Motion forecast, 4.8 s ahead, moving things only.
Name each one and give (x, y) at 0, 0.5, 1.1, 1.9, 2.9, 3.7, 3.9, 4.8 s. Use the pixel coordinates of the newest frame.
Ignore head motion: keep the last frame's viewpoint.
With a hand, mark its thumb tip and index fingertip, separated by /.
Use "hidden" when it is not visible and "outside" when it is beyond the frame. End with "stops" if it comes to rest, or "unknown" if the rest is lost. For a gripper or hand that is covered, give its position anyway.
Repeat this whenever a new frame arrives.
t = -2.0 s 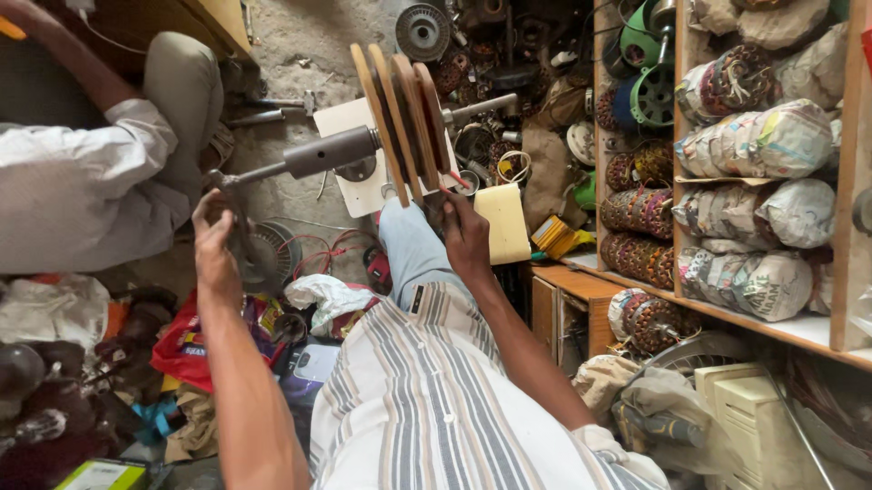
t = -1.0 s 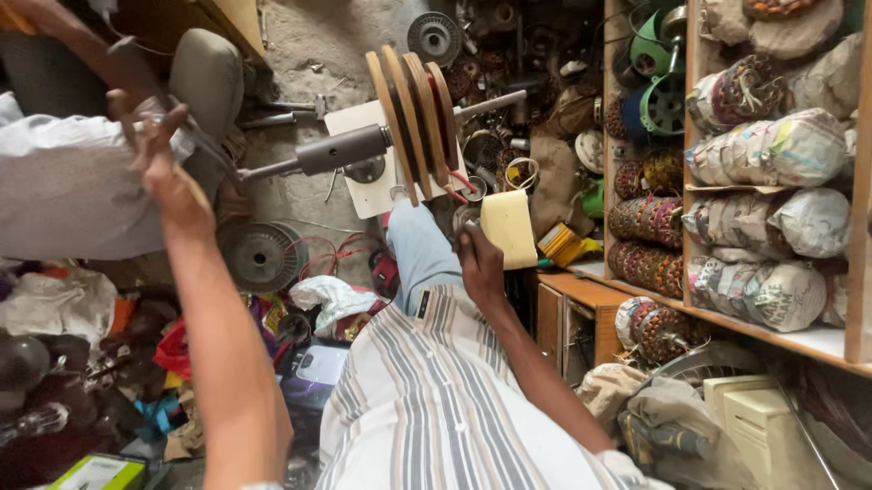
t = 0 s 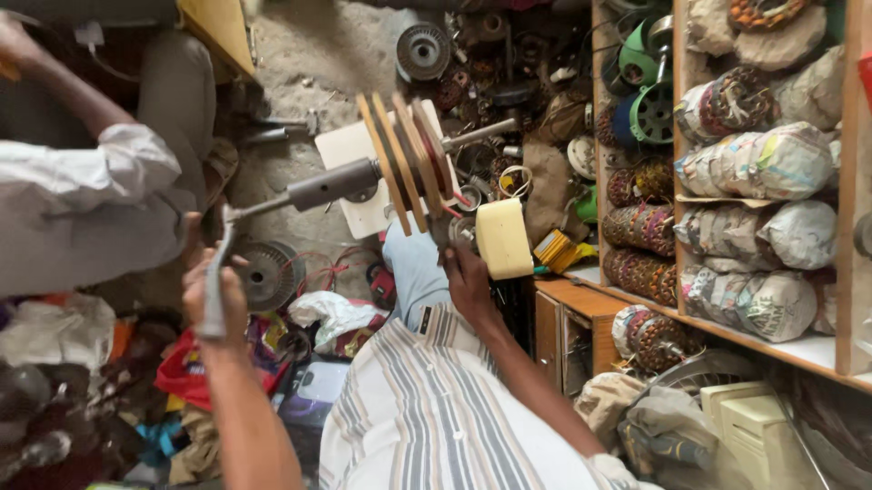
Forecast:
hand-cranked coil winder with wooden discs: (396, 163) (394, 158) (391, 158) (408, 178) (401, 168) (388, 162) (386, 162) (394, 161)
left hand: (214, 254)/(218, 240) (221, 253)/(220, 231) (226, 247)/(258, 252) (435, 198)/(438, 169) (379, 121)/(394, 136) (240, 274)/(270, 268) (222, 308)/(248, 294) (215, 272)/(210, 243)
right hand: (450, 249)/(445, 252) (453, 246)/(446, 248) (451, 249)/(446, 237) (461, 313)/(436, 281) (432, 248)/(421, 207) (433, 261)/(423, 234) (436, 269)/(435, 262) (442, 255)/(438, 257)

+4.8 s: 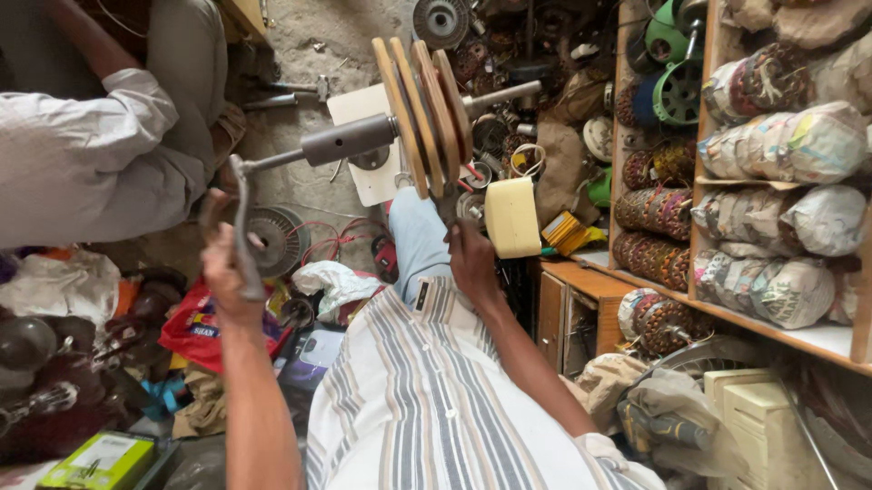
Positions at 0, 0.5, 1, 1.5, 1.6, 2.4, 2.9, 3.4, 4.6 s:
left hand: (227, 223)/(223, 193) (245, 181)/(258, 176) (228, 151)/(243, 135) (215, 143)/(220, 121) (242, 172)/(250, 156) (203, 194)/(204, 171) (213, 219)/(214, 203) (226, 219)/(224, 206) (208, 211)/(192, 181)
right hand: (457, 224)/(453, 226) (456, 226)/(451, 226) (454, 217)/(446, 220) (453, 221)/(448, 223) (454, 218)/(448, 222) (449, 215)/(442, 217) (449, 213)/(441, 218) (449, 212)/(442, 214) (447, 210)/(441, 211)

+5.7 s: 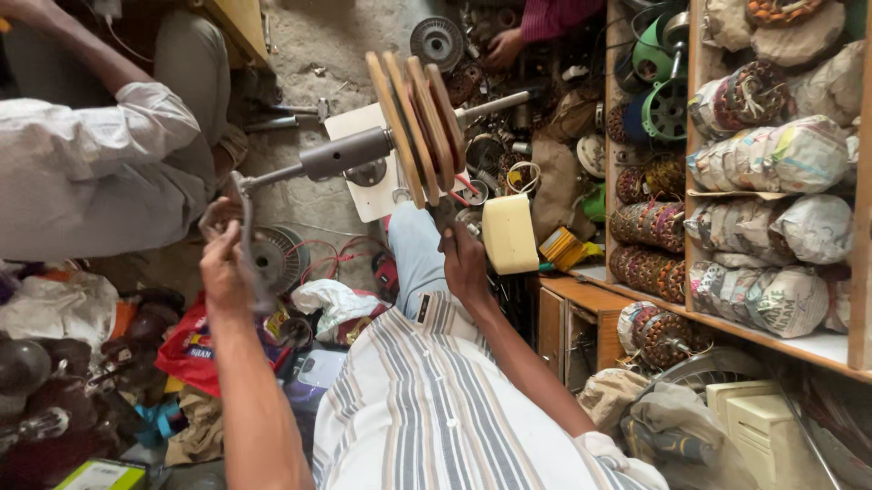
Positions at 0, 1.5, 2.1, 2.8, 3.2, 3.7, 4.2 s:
left hand: (225, 214)/(216, 190) (222, 161)/(238, 154) (188, 144)/(207, 130) (171, 126)/(183, 105) (212, 223)/(203, 196) (232, 193)/(237, 176) (195, 144)/(211, 125)
right hand: (448, 227)/(444, 233) (448, 216)/(443, 217) (439, 214)/(431, 219) (438, 222)/(432, 225) stops

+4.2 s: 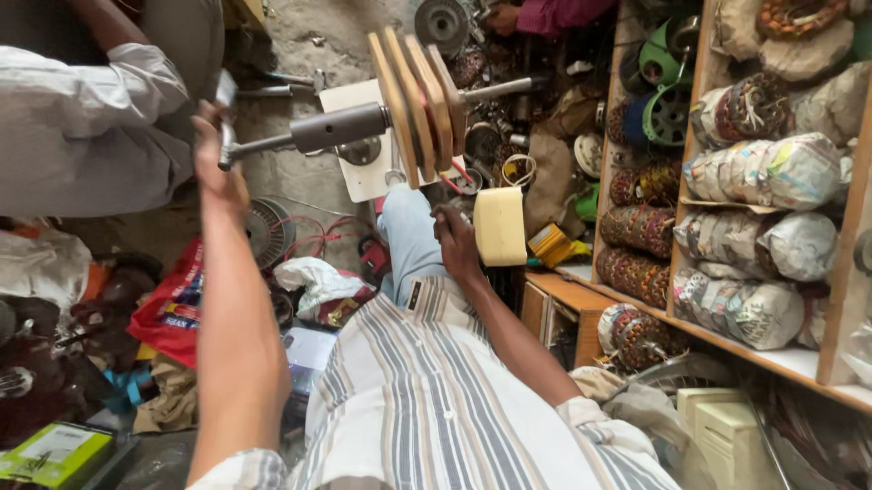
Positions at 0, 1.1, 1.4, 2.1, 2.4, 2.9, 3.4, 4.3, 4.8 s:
hand-cranked coil winder with wooden discs: (410, 110) (407, 127) (413, 125) (406, 120) (420, 114) (409, 129) (413, 133) (412, 123) (415, 110)
left hand: (195, 128)/(212, 108) (161, 155)/(172, 138) (234, 196)/(240, 189) (185, 184)/(187, 160) (226, 146)/(229, 128) (205, 166)/(202, 142) (198, 148)/(183, 126) (210, 203)/(219, 186) (217, 192)/(205, 159)
right hand: (442, 221)/(435, 222) (441, 224)/(435, 222) (443, 220)/(437, 220) (439, 214)/(436, 219) (443, 212)/(438, 212) (441, 217)/(435, 218) (441, 219)/(434, 216) (444, 218)/(434, 211) (446, 212)/(438, 203)

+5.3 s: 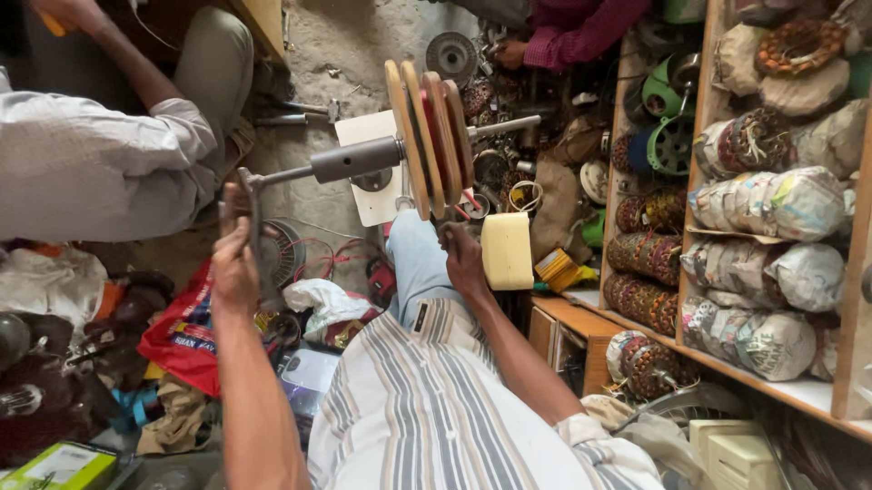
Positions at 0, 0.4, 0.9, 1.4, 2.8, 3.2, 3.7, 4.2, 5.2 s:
left hand: (240, 207)/(228, 176) (233, 172)/(221, 148) (237, 173)/(228, 150) (210, 158)/(201, 144) (246, 196)/(246, 181) (187, 162)/(191, 134) (202, 211)/(202, 185) (234, 226)/(236, 198) (232, 179)/(248, 162)
right hand: (450, 230)/(443, 227) (448, 229)/(442, 229) (449, 235)/(439, 230) (446, 237)/(438, 231) (450, 247)/(443, 245) (452, 248)/(446, 246) (454, 243)/(448, 241) stops

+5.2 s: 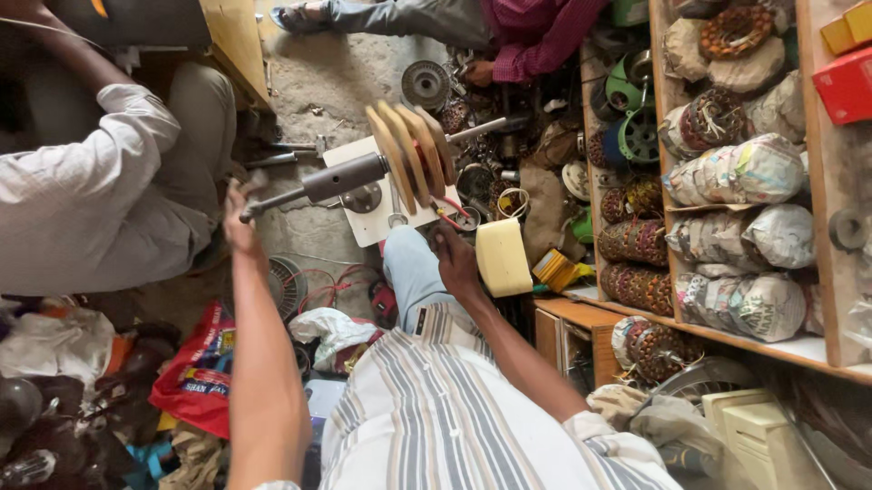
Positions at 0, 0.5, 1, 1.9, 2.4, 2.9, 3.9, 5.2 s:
left hand: (230, 194)/(245, 179) (201, 186)/(201, 166) (185, 203)/(165, 179) (234, 214)/(223, 195) (233, 215)/(231, 198) (232, 217)/(222, 203) (225, 202)/(220, 187) (221, 223)/(210, 197)

